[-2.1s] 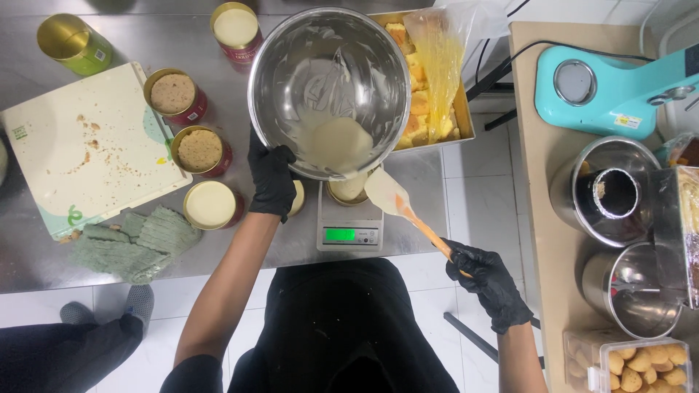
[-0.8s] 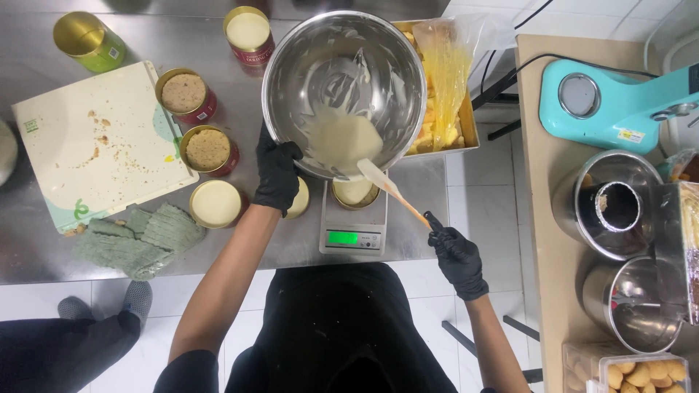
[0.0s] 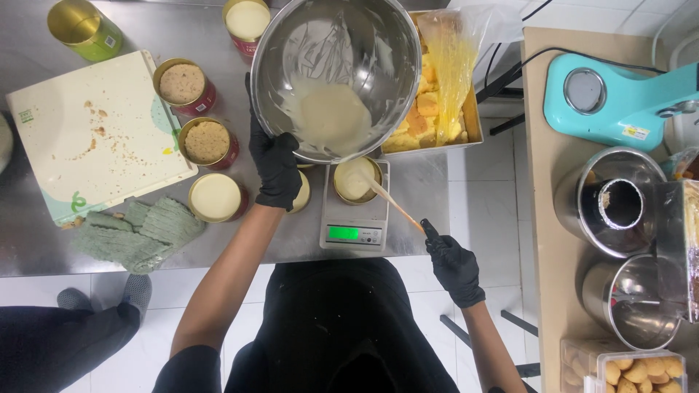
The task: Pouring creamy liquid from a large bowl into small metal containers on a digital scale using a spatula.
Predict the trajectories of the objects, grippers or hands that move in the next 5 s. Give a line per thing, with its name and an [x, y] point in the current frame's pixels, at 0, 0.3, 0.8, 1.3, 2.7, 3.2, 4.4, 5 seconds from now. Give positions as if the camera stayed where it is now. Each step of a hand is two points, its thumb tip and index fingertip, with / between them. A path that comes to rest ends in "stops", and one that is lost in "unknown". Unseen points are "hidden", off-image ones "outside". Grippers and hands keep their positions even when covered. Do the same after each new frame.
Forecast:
large steel mixing bowl: [335, 80] [333, 82] [343, 91] [295, 91] [145, 136] [119, 147] [89, 175] [58, 212]
orange-handled spatula: [395, 204] [394, 205] [404, 173] [360, 108] [241, 140] [217, 143] [76, 126] [35, 161]
red tin with gold rim: [356, 180] [356, 180] [356, 180] [356, 180] [351, 194] [364, 178] [402, 170] [333, 155]
left hand: [291, 142]/[263, 99] [289, 144]/[266, 107] [295, 149]/[277, 107] [255, 156]/[238, 124] [135, 212]/[118, 198] [139, 232]/[85, 200] [113, 255]/[106, 229] [94, 292]/[68, 260]
right hand: [429, 243]/[429, 234] [427, 244]/[424, 227] [439, 226]/[433, 200] [390, 185]/[389, 168] [377, 210]/[366, 188] [384, 199]/[386, 160] [420, 187]/[429, 154] [368, 165]/[359, 158]

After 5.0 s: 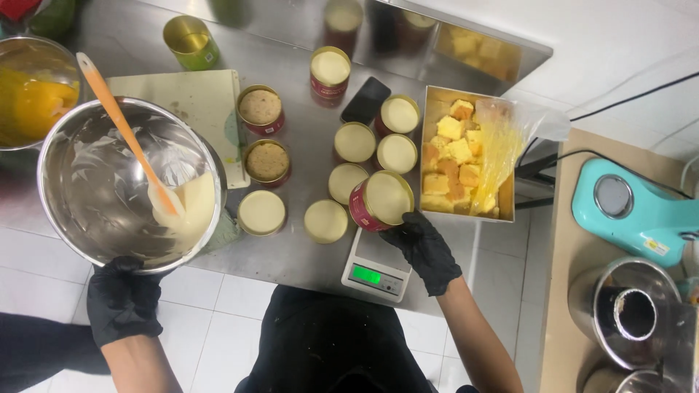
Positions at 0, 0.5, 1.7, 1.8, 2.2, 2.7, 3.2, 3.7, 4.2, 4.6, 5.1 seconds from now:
large steel mixing bowl: [131, 186] [74, 219] [61, 208] [71, 198] [203, 149] [336, 160] [368, 171] [369, 180] [393, 190] [421, 177] [430, 179]
orange-handled spatula: [130, 139] [65, 169] [61, 160] [76, 150] [224, 109] [370, 132] [405, 152] [405, 166] [423, 222] [457, 210] [430, 242]
red tin with gold rim: [382, 201] [310, 162] [302, 102] stops
red tin with gold rim: [268, 163] [268, 163] [282, 169] [307, 177] [386, 236] [392, 240] stops
left hand: [135, 265]/[121, 229] [93, 298]/[61, 261] [64, 281]/[37, 243] [72, 276]/[43, 234] [170, 220]/[157, 176] [281, 213]/[280, 171] [309, 210]/[311, 179] [311, 217]/[314, 184] [331, 222]/[331, 174] [352, 210]/[348, 159] [359, 205]/[353, 165]
right hand: [407, 217]/[399, 207] [330, 174]/[324, 166] [311, 174]/[308, 169] [342, 183]/[338, 173] [409, 245]/[410, 233] [395, 292]/[405, 279] [383, 285]/[397, 270] [414, 284]/[431, 263] [474, 244]/[472, 219] [497, 279]/[484, 247] [453, 287]/[450, 265]

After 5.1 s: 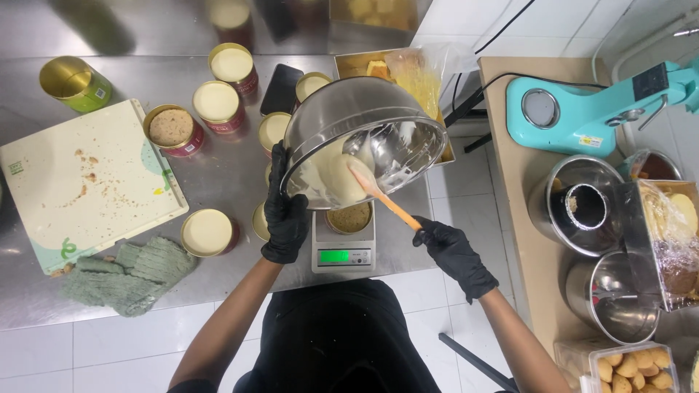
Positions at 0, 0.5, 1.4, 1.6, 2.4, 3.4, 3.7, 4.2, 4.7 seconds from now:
large steel mixing bowl: [364, 143] [369, 148] [372, 147] [369, 145] [372, 147] [369, 144] [370, 146] [364, 137] [353, 134]
orange-handled spatula: [390, 203] [405, 193] [395, 208] [392, 218] [393, 212] [409, 199] [406, 193] [400, 224] [404, 216]
right hand: [424, 237]/[415, 218] [436, 232]/[428, 209] [430, 246]/[419, 225] [436, 258]/[423, 238] [431, 243]/[422, 228] [450, 238]/[441, 218] [445, 234]/[437, 215] [448, 265]/[432, 244] [455, 264]/[439, 238]

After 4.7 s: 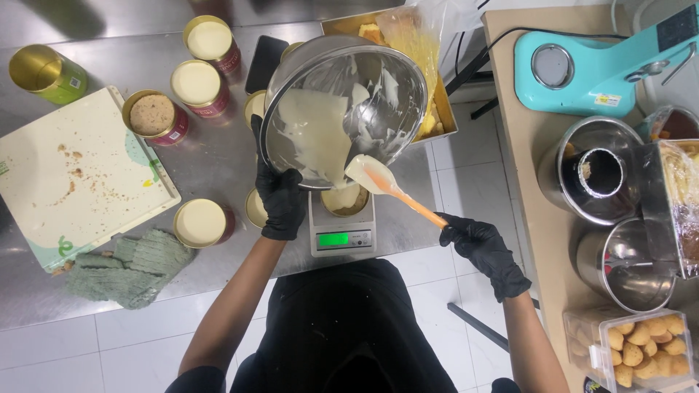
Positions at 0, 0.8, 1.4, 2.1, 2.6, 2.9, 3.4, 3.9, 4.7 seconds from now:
large steel mixing bowl: [344, 112] [334, 112] [336, 106] [323, 97] [317, 95] [313, 94] [326, 97] [333, 110] [320, 97]
orange-handled spatula: [403, 196] [411, 192] [378, 207] [375, 211] [375, 211] [376, 209] [374, 193] [398, 185] [380, 214]
left hand: [294, 175]/[272, 143] [290, 172]/[269, 137] [294, 168]/[278, 136] [286, 163]/[258, 128] [279, 164]/[250, 130] [276, 163]/[248, 130] [288, 167]/[261, 132] [291, 179]/[258, 141] [285, 165]/[259, 133]
right hand: [457, 244]/[440, 218] [451, 233]/[448, 215] [419, 240]/[414, 219] [414, 245]/[412, 224] [416, 247]/[413, 224] [416, 247]/[412, 226] [409, 236]/[403, 213] [443, 245]/[440, 237] [424, 260]/[416, 252]

